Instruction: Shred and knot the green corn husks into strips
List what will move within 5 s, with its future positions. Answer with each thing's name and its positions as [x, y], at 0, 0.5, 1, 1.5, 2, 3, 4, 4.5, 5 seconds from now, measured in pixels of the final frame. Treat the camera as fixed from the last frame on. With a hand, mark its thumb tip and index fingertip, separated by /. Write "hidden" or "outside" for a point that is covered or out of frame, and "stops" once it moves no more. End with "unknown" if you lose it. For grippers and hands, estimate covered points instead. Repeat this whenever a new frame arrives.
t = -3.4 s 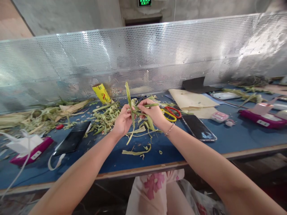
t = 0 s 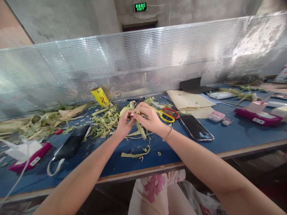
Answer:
knotted green corn husk strips: [135, 115] [133, 116] [130, 116] [130, 114] [131, 114] [132, 112] [134, 111] [133, 110] [127, 110]
right hand: [134, 114]/[134, 118] [134, 115]/[129, 116] [134, 115]/[129, 116] [136, 123]/[132, 119] [133, 113]/[138, 121] [135, 109]/[139, 111] [139, 108]/[141, 111] [139, 108]/[137, 102] [130, 121]/[123, 109]

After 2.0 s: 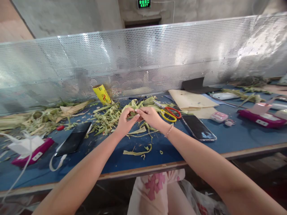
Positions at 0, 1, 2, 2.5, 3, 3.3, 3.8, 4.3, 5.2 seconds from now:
knotted green corn husk strips: [134, 112] [134, 110] [136, 109] [135, 108] [130, 108] [132, 112] [134, 110] [136, 109] [134, 114]
left hand: [138, 115]/[135, 115] [131, 108]/[130, 111] [133, 110]/[133, 111] [133, 110]/[133, 111] [138, 113]/[137, 109] [132, 109]/[133, 114] [131, 108]/[135, 112] [134, 110]/[135, 112] [135, 111]/[134, 116]
right hand: [135, 111]/[140, 119] [138, 107]/[141, 110] [142, 106]/[144, 110] [142, 107]/[140, 100] [133, 119]/[126, 106] [133, 119]/[128, 104] [140, 111]/[135, 110] [139, 106]/[141, 114] [135, 113]/[135, 118]

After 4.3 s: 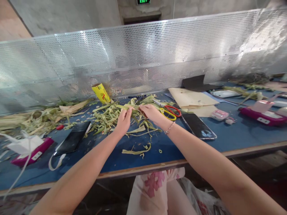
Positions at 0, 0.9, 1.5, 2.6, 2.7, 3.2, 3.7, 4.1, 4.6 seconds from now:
right hand: [138, 105]/[140, 113] [134, 112]/[133, 117] [137, 109]/[134, 111] [141, 109]/[134, 110] [139, 109]/[135, 110] [139, 111]/[138, 112] [139, 111]/[135, 111] [138, 111]/[136, 108] [143, 102]/[139, 105]

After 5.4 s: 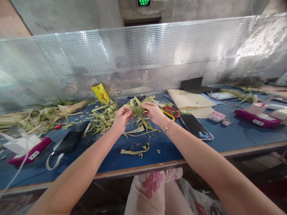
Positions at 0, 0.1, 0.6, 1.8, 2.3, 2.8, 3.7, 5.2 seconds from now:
knotted green corn husk strips: [137, 110] [137, 109] [136, 108] [132, 110] [130, 108] [131, 108] [138, 108] [133, 110]
left hand: [133, 111]/[129, 111] [132, 111]/[129, 110] [128, 109]/[126, 109] [129, 107]/[127, 112] [126, 106]/[123, 113] [126, 106]/[122, 113] [128, 109]/[129, 110] [133, 112]/[131, 114]
right hand: [140, 105]/[142, 106] [142, 103]/[143, 104] [143, 102]/[144, 104] [135, 107]/[137, 110] [135, 106]/[138, 109] [138, 105]/[139, 107] [145, 101]/[146, 103] [138, 114]/[137, 115]

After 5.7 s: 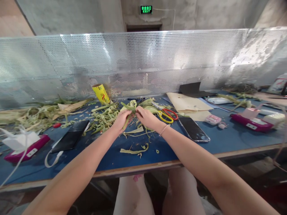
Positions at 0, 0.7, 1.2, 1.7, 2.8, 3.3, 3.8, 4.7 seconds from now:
knotted green corn husk strips: [133, 110] [134, 111] [133, 109] [133, 109] [125, 108] [121, 105] stops
scissors with red and yellow handles: [164, 113] [164, 113] [164, 113] [164, 113] hidden [161, 102] [149, 108] [144, 110]
left hand: [133, 112]/[132, 114] [133, 113]/[131, 115] [131, 113]/[129, 117] [132, 112]/[130, 114] [124, 110]/[123, 110] [122, 106]/[120, 107] [120, 107]/[120, 107] [119, 106]/[119, 105]

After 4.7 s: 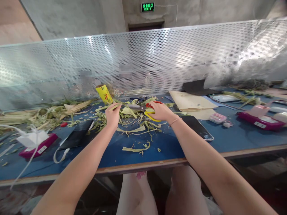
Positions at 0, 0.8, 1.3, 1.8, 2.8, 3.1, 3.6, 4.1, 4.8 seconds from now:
knotted green corn husk strips: [122, 105] [124, 103] [123, 105] [121, 105] [139, 107] [138, 107] [139, 107] stops
scissors with red and yellow handles: [145, 109] [142, 107] [143, 110] [158, 106] [165, 113] stops
left hand: [121, 105]/[121, 104] [124, 107]/[126, 105] [122, 106]/[124, 105] [122, 106]/[120, 105] [137, 112]/[136, 115] [138, 111]/[138, 114] [138, 112]/[138, 115] [140, 113]/[138, 117] [141, 115]/[143, 114]
right hand: [148, 113]/[149, 107] [146, 113]/[146, 106] [146, 113]/[147, 109] [159, 107]/[160, 102] [141, 109]/[138, 106] [139, 109]/[137, 110] [140, 104]/[142, 108] [139, 104]/[140, 108] [140, 102]/[141, 106]

